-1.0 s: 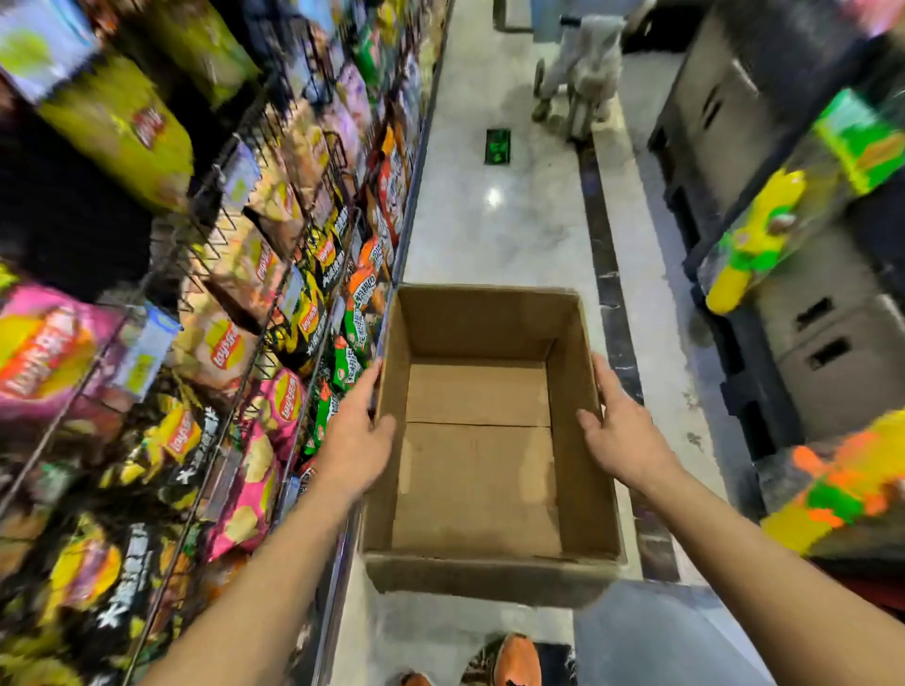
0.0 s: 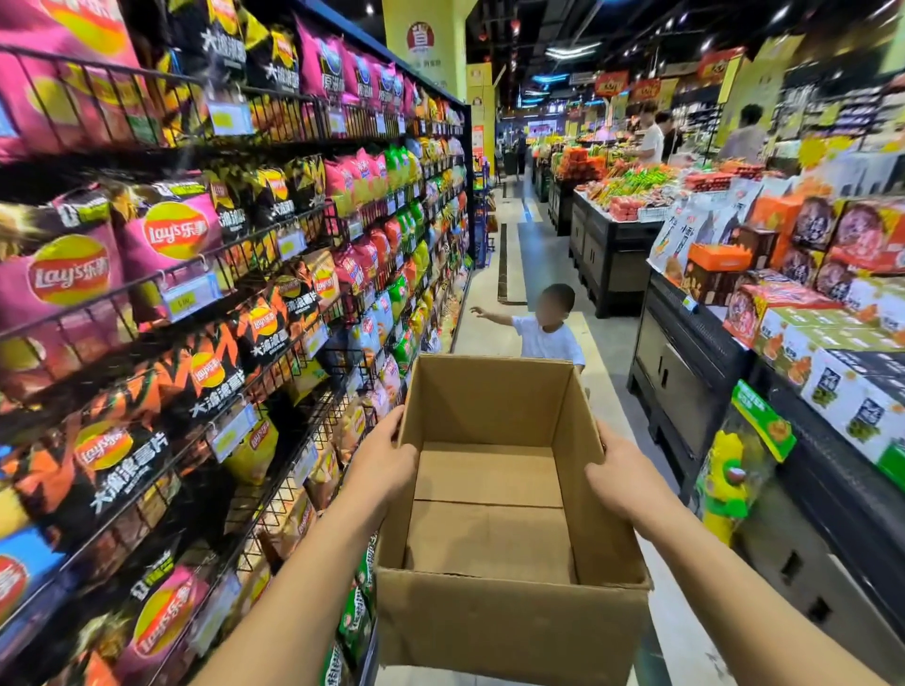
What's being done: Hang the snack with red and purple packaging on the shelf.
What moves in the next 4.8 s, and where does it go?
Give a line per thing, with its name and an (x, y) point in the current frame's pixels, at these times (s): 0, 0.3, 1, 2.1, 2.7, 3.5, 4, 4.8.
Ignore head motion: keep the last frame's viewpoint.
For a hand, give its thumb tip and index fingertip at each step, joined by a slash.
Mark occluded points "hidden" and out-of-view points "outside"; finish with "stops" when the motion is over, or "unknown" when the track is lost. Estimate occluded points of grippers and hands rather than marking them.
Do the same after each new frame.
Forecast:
empty brown cardboard box: (502, 509) (506, 465) (627, 405) (689, 288) (652, 262) (615, 232) (593, 221) (586, 210)
left hand: (405, 446)/(425, 402) (422, 407)/(433, 367) (567, 341)/(583, 318) (642, 256)/(644, 239) (615, 238)/(610, 226) (584, 217)/(578, 206) (568, 204)/(564, 197) (567, 198)/(565, 192)
right hand: (585, 450)/(574, 412) (588, 427)/(577, 392) (719, 384)/(707, 361) (742, 271)/(733, 257) (693, 246)/(685, 235) (642, 218)/(633, 212) (614, 206)/(612, 201) (604, 201)/(603, 197)

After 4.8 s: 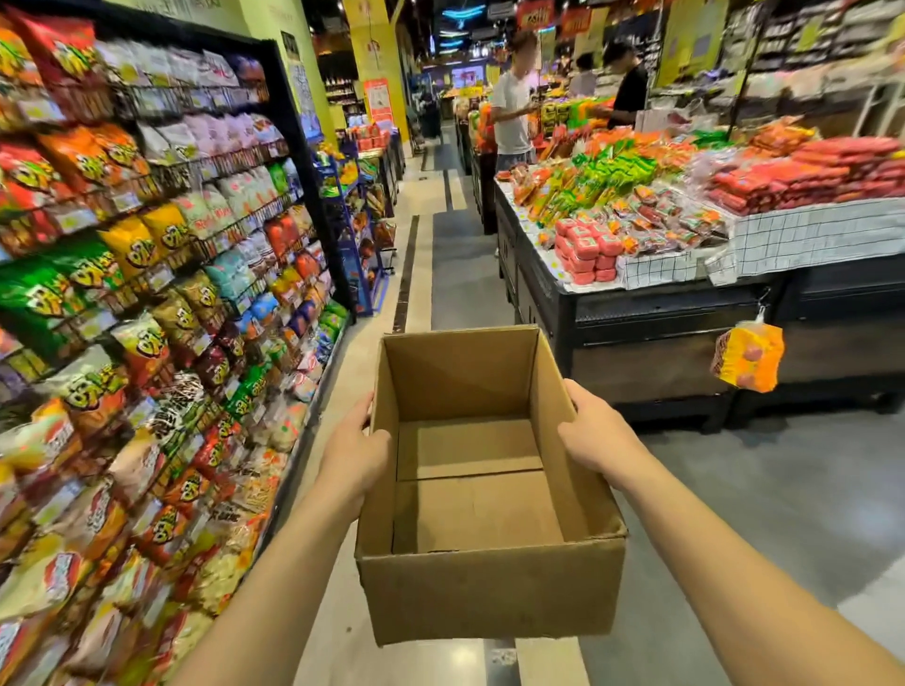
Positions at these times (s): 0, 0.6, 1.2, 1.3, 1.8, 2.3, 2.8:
empty brown cardboard box: (481, 478) (550, 373) (683, 388) (706, 399) (747, 481) (732, 570) (717, 617)
left hand: (384, 425)/(383, 377) (504, 316)/(514, 300) (653, 339)/(666, 322) (674, 353)/(687, 335) (720, 437)/(736, 427) (701, 527)/(716, 516) (692, 573)/(704, 562)
right hand: (557, 413)/(548, 384) (619, 348)/(623, 331) (762, 400)/(775, 382) (781, 418)/(798, 397) (801, 530)/(839, 522) (765, 623)/(795, 627) (738, 666)/(767, 679)

